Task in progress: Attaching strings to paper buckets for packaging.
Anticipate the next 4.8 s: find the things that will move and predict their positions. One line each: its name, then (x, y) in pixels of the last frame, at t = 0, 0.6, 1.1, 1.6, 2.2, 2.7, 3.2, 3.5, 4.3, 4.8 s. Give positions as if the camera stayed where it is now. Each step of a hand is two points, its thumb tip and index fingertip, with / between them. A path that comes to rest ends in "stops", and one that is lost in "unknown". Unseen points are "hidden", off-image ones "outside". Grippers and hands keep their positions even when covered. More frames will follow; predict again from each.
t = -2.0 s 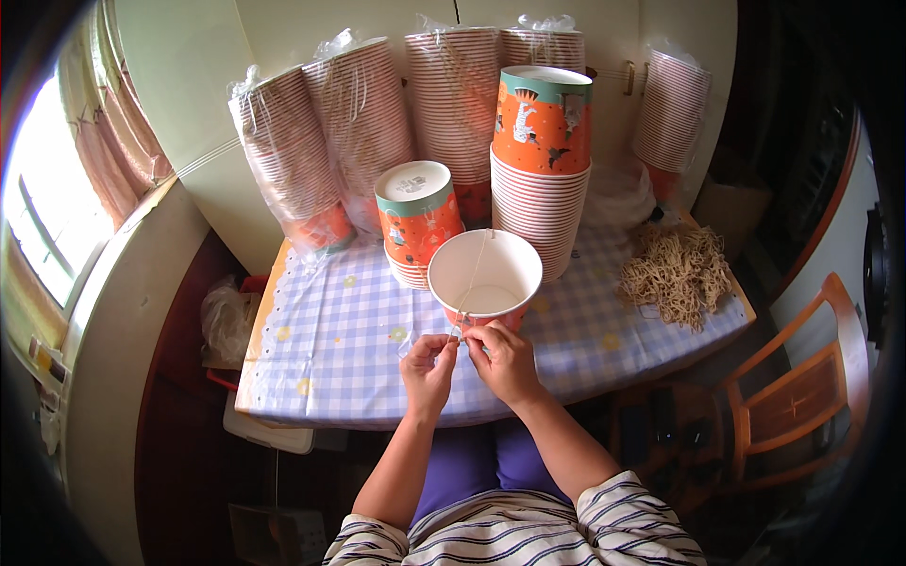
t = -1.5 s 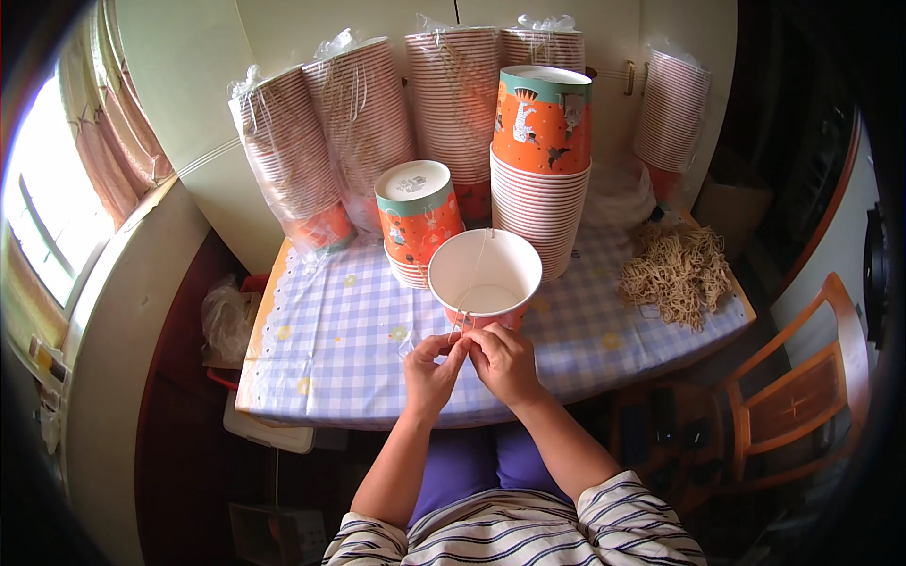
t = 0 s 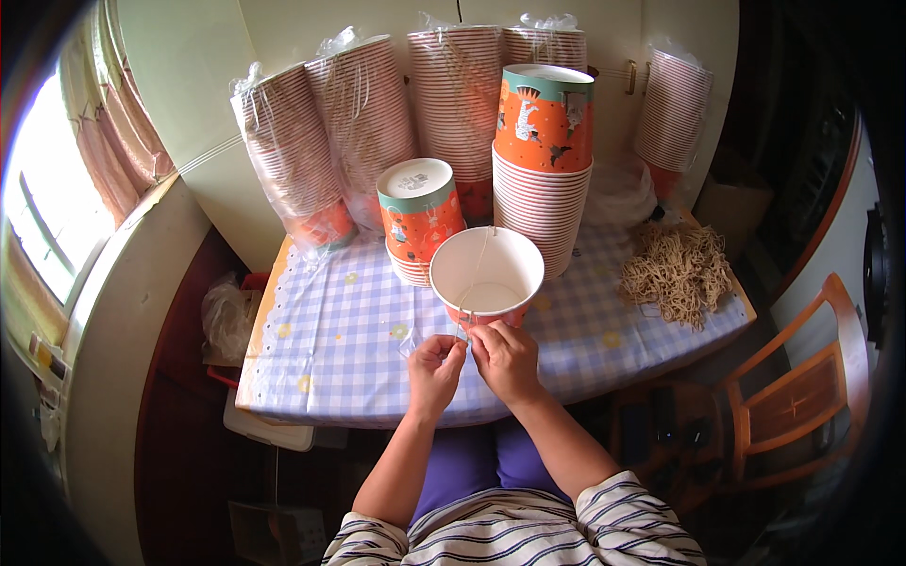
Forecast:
thin twine string: (466, 303) (467, 303) (464, 304) (456, 306) (451, 304) (451, 304) (451, 304) (454, 301) (518, 256) (521, 308)
left hand: (460, 343)/(462, 344) (461, 347)/(468, 351) (454, 352)/(463, 358) (458, 353)/(448, 337) (477, 348)/(477, 337) (479, 351)/(480, 344) (478, 350)/(479, 344) (479, 351)/(480, 343) (455, 326)/(461, 293) (462, 327)/(474, 317)
right hand: (476, 338)/(476, 331) (468, 347)/(469, 341) (486, 320)/(479, 329) (486, 318)/(480, 323) (488, 328)/(485, 328) (485, 318)/(483, 322) (481, 313)/(481, 316) (483, 317)/(484, 323) (538, 239)/(532, 237) (536, 323)/(534, 313)

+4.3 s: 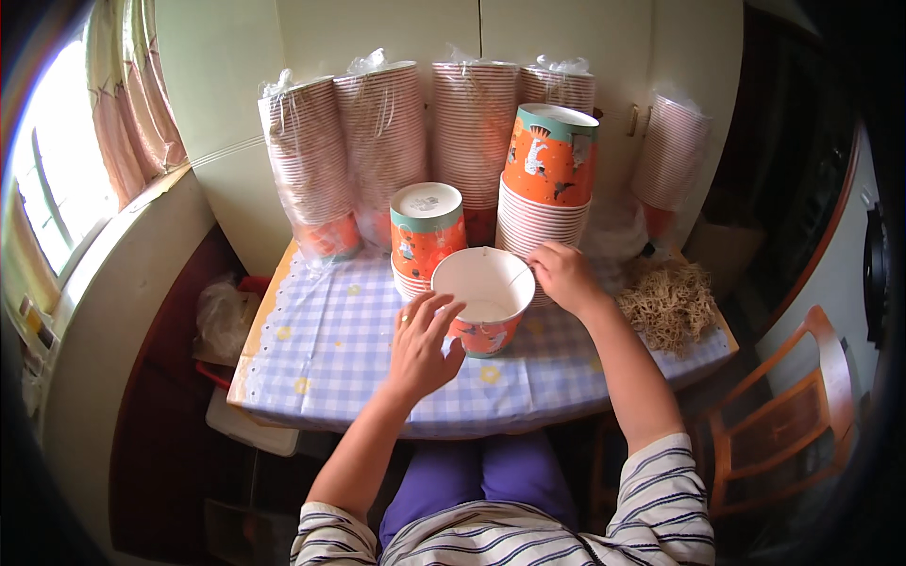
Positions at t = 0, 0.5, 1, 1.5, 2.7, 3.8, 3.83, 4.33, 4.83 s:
thin twine string: (515, 280) (513, 330) (487, 336) stops
left hand: (454, 340)/(463, 309) (460, 342)/(472, 333) (473, 342)/(480, 333) (481, 338)/(482, 329) (479, 335)/(490, 322) stops
right hand: (535, 266)/(530, 263) (527, 345)/(525, 335) (495, 344)/(489, 348) (485, 342)/(486, 348) (485, 347)/(481, 347) (484, 338)/(492, 340) (484, 338)/(492, 340) (489, 345)/(492, 345) (489, 344)/(492, 344)

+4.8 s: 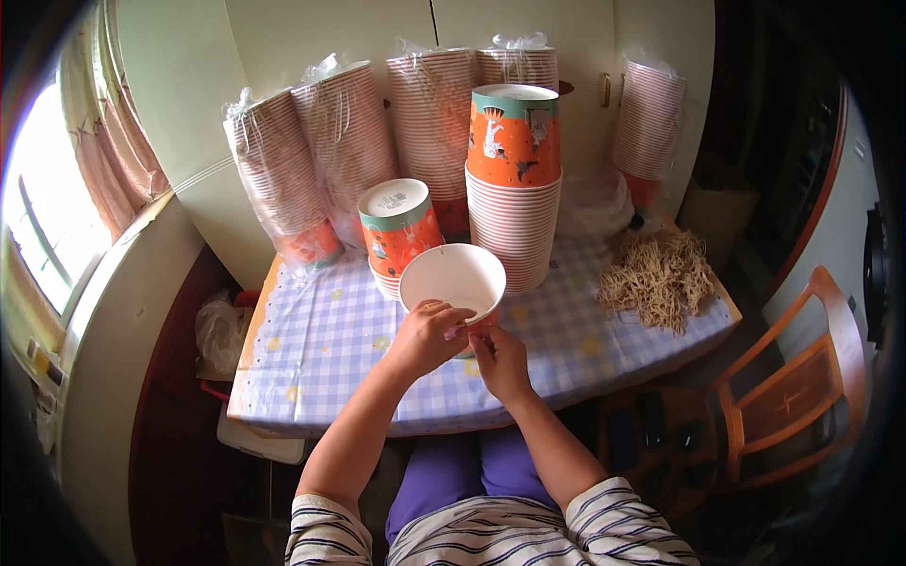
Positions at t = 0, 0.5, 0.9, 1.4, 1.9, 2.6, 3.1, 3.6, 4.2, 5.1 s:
orange paper bucket: (453, 296) (441, 321) (415, 318) (418, 311) (420, 309) (426, 305) (429, 307) (431, 315) (435, 304) (388, 183)
thin twine string: (470, 328) (507, 313) (473, 337) (453, 335) (458, 333) (465, 332) (471, 333) (450, 358) hidden hidden
left hand: (463, 330)/(470, 312) (371, 324)/(385, 301) (456, 350)/(458, 338) (458, 347)/(452, 330) (458, 344)/(454, 331) (460, 337)/(454, 340) (464, 337)/(456, 341) (422, 360)/(417, 337) (435, 327)/(429, 316) (411, 345)/(410, 340)
right hand: (471, 337)/(476, 336) (516, 317)/(519, 309) (477, 343)/(477, 338) (455, 339)/(456, 338) (465, 336)/(468, 338) (463, 338)/(460, 340) (467, 339)/(466, 340) (459, 371)/(458, 371) (450, 359)/(466, 351) (432, 151)/(433, 154)

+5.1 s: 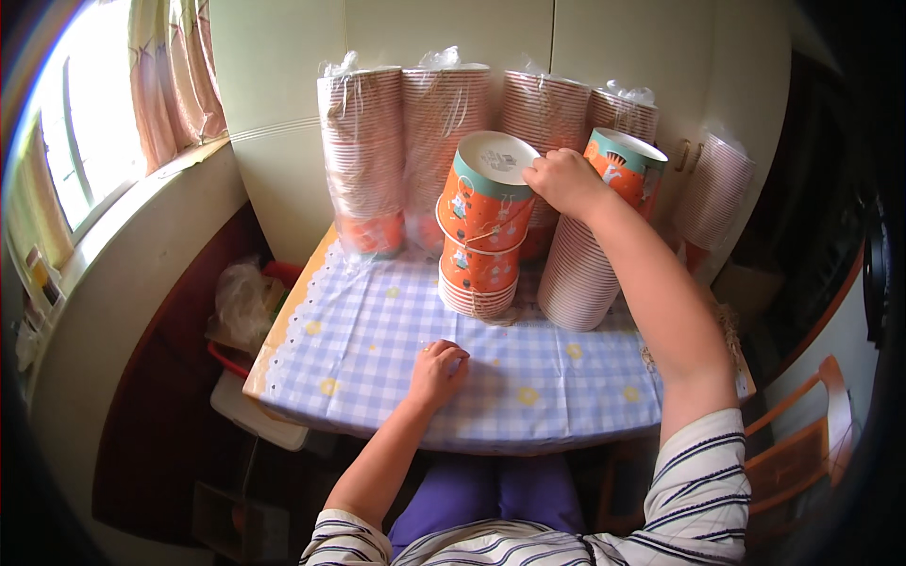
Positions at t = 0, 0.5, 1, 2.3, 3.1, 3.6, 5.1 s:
orange paper bucket: (487, 194) (481, 227) (482, 236) stops
orange paper bucket: (623, 170) (623, 170) (623, 170) (623, 170) (613, 183) (609, 182) (548, 328)
left hand: (463, 360)/(464, 355) (460, 360)/(461, 356) (460, 361)/(460, 358) (458, 361)/(456, 359) (462, 360)/(456, 359) (461, 361)/(455, 359) (497, 324)/(499, 321)
right hand: (541, 176)/(542, 179) (521, 203)/(521, 203) (518, 210)/(522, 213) (524, 290)/(523, 285) (633, 168)/(649, 141) (624, 164)/(634, 149) (591, 373)/(582, 370)

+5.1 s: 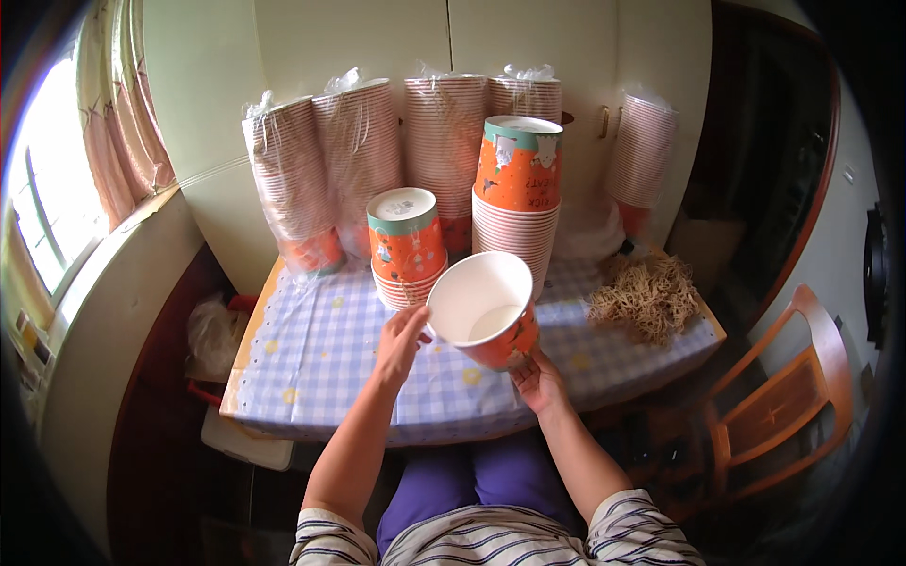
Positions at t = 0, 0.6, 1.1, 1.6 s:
orange paper bucket: (484, 310) (477, 345) (468, 364) (471, 377)
left hand: (426, 312)/(431, 311) (425, 319)/(433, 309) (431, 325)/(446, 312) (441, 328)/(452, 319)
right hand: (536, 346)/(528, 345) (527, 307)/(526, 289) (507, 323)/(498, 315) (499, 328)/(488, 321)

